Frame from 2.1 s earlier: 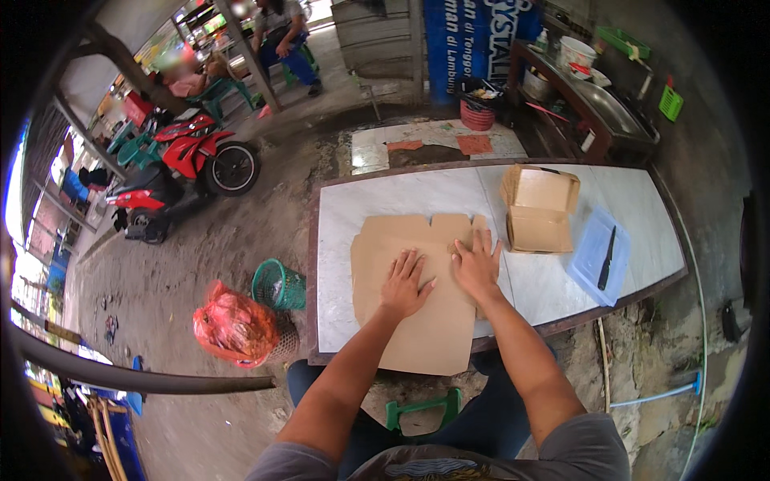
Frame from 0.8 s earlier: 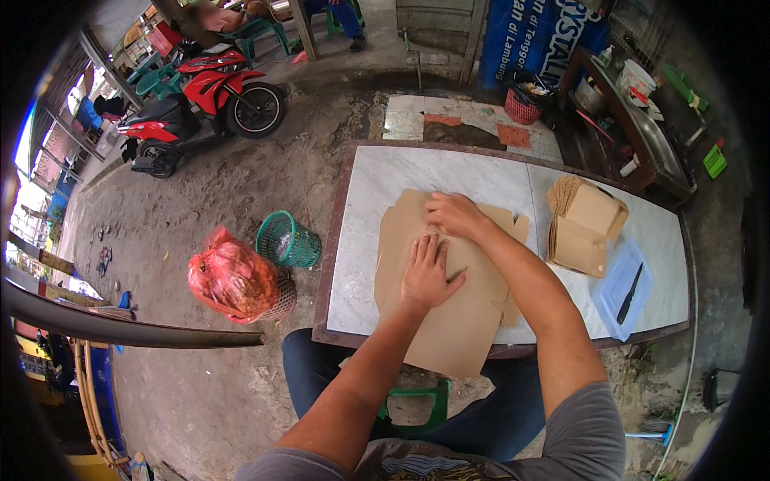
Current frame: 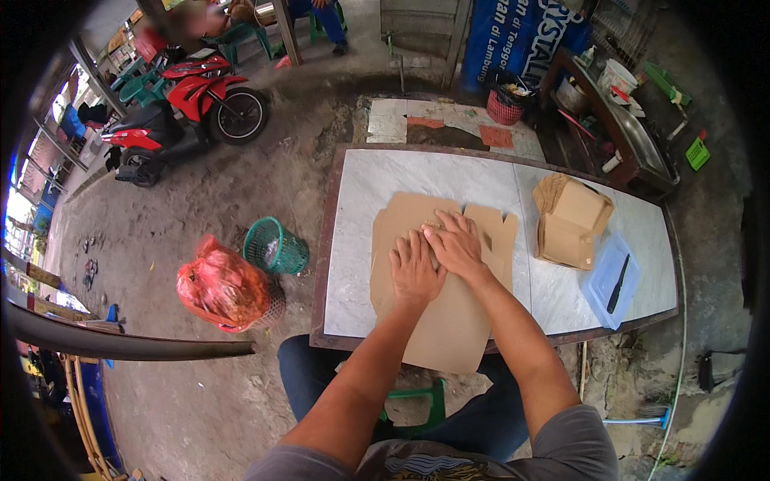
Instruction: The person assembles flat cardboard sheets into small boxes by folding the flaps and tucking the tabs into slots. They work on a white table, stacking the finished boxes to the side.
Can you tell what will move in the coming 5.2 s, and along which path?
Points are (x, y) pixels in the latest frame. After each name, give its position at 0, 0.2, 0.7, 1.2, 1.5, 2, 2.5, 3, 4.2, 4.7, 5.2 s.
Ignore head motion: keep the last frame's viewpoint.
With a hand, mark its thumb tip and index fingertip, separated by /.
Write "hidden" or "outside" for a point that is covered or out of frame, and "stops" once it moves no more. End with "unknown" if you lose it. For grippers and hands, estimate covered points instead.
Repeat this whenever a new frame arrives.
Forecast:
left hand: (446, 261)/(422, 230) (446, 263)/(424, 230) (443, 262)/(422, 229) (444, 262)/(420, 230) (441, 261)/(419, 231) (450, 266)/(449, 247) (470, 284)/(474, 263) (469, 283)/(471, 262) (454, 266)/(442, 245) stops
right hand: (432, 233)/(429, 226) (430, 228)/(430, 222) (430, 232)/(426, 225) (431, 229)/(428, 222) (430, 234)/(429, 225) (491, 267)/(504, 255) (483, 274)/(500, 255) (479, 269)/(497, 251) (463, 247)/(471, 232) (461, 241)/(464, 234) (456, 243)/(462, 235)

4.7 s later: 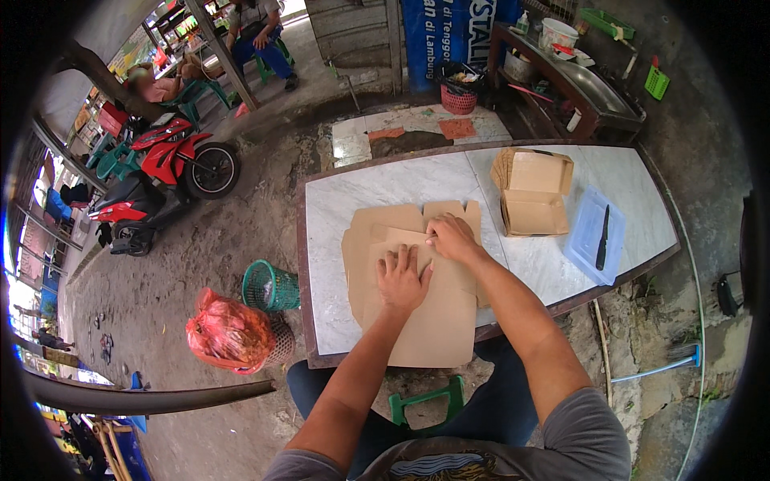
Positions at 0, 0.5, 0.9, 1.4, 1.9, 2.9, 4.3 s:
left hand: (430, 266)/(413, 248) (429, 267)/(412, 251) (429, 271)/(409, 252) (414, 268)/(407, 245) (413, 259)/(406, 241) (429, 273)/(415, 245) (433, 275)/(417, 249)
right hand: (430, 241)/(431, 234) (425, 244)/(429, 235) (410, 243)/(414, 236) (414, 248)/(413, 245) (455, 252)/(452, 247) (432, 269)/(436, 247) (426, 253)/(424, 244)

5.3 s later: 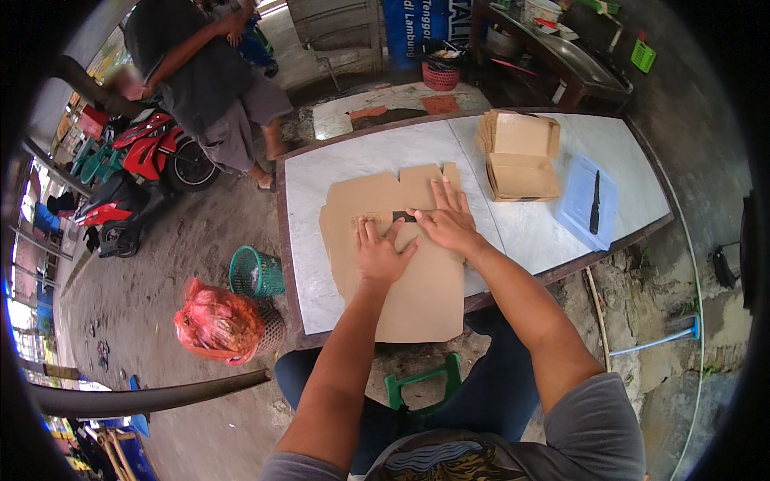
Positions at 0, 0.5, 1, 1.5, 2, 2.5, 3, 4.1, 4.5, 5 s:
flat brown cardboard box blank: (407, 265) (409, 268) (409, 266) (410, 264) (404, 262) (403, 264) (393, 249) stops
left hand: (415, 243)/(400, 221) (414, 242)/(400, 220) (416, 242)/(401, 220) (416, 252)/(407, 232) (407, 248)/(397, 229) (420, 286)/(405, 266) (425, 258)/(406, 232) (429, 245)/(399, 219) (432, 249)/(399, 214) (434, 251)/(400, 212)
right hand: (417, 216)/(413, 211) (416, 222)/(415, 213) (439, 216)/(438, 211) (446, 220)/(448, 208) (434, 208)/(446, 186) (427, 222)/(429, 202) (454, 222)/(461, 205) (408, 209)/(403, 203) (413, 225)/(414, 201) (410, 212)/(417, 198)

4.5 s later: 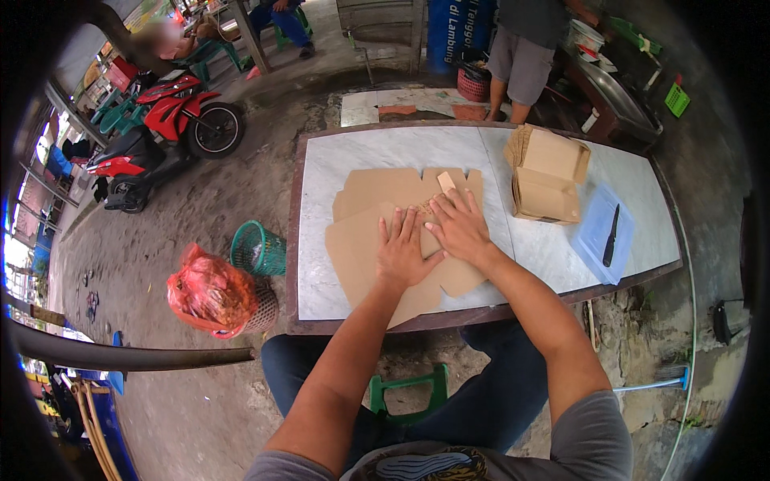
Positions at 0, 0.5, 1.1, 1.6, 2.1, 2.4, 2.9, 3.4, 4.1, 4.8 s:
flat brown cardboard box blank: (407, 250) (408, 250) (411, 254) (411, 249) (409, 250) (406, 249) (406, 250) (406, 252) (407, 249) (412, 235)
left hand: (444, 254)/(417, 212) (445, 256)/(419, 210) (445, 258)/(421, 216) (444, 260)/(438, 238) (451, 288)/(444, 279) (443, 272)/(440, 263) (449, 284)/(445, 267) (456, 289)/(448, 267) (449, 295)/(443, 266) (430, 245)/(406, 214)
right hand: (430, 226)/(435, 202) (429, 212)/(438, 199) (430, 211)/(437, 197) (470, 294)/(463, 263) (469, 272)/(471, 265) (463, 254)/(471, 244) (469, 275)/(472, 254) (466, 272)/(469, 251) (481, 257)/(480, 243) (422, 214)/(421, 197)

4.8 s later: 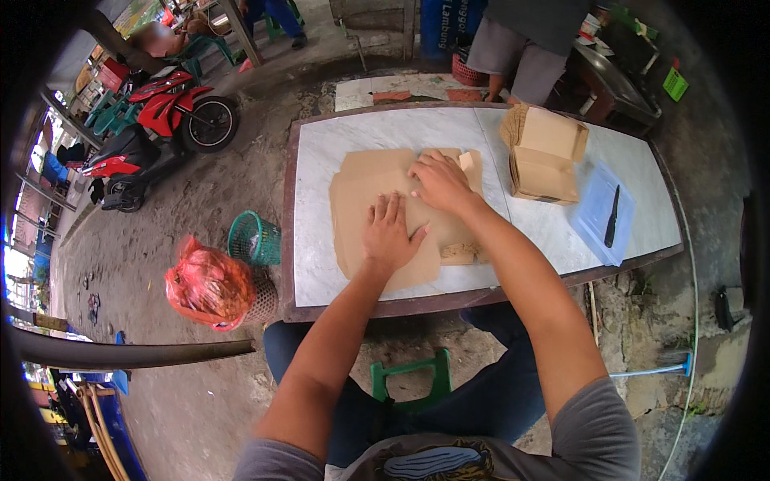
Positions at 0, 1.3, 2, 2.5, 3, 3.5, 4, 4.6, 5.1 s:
left hand: (426, 226)/(400, 196) (428, 228)/(400, 192) (416, 226)/(400, 193) (421, 237)/(414, 212) (427, 248)/(413, 211) (427, 248)/(418, 208) (420, 238)/(418, 207) (392, 241)/(401, 225) (382, 242)/(386, 222)
right hand: (417, 195)/(415, 178) (417, 208)/(414, 190) (418, 226)/(419, 211) (437, 272)/(430, 261) (434, 241)/(438, 231) (436, 273)/(435, 251) (423, 277)/(423, 250) (410, 289)/(402, 262) (398, 254)/(404, 250)

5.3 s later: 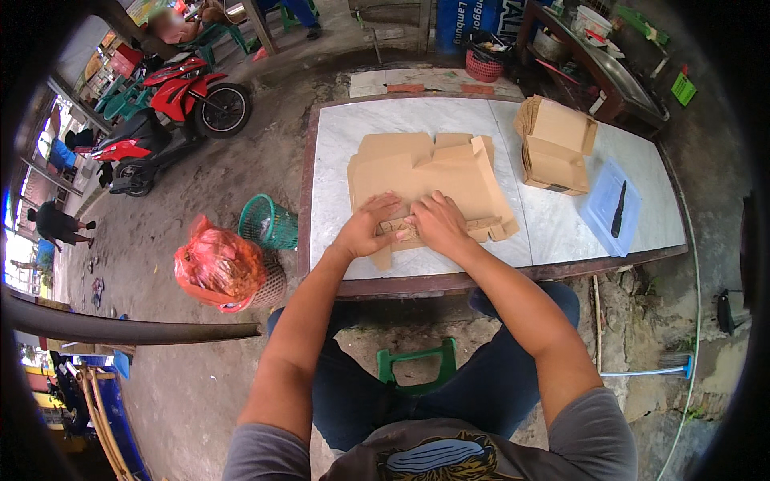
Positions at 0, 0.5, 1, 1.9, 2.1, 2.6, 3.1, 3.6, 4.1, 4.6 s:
left hand: (402, 236)/(402, 207) (408, 239)/(408, 204) (405, 235)/(408, 202) (418, 217)/(385, 180) (415, 206)/(373, 174) (395, 200)/(374, 182) (389, 199)/(386, 182) (396, 201)/(391, 182) (395, 200)/(392, 183) (390, 199)/(382, 184)
right hand: (412, 221)/(418, 216) (421, 261)/(423, 236) (416, 257)/(418, 235) (393, 180)/(389, 157) (389, 176)/(387, 157) (398, 181)/(396, 178) (410, 194)/(411, 176) (403, 197)/(405, 180) (402, 199)/(405, 182) (402, 183)/(408, 179)

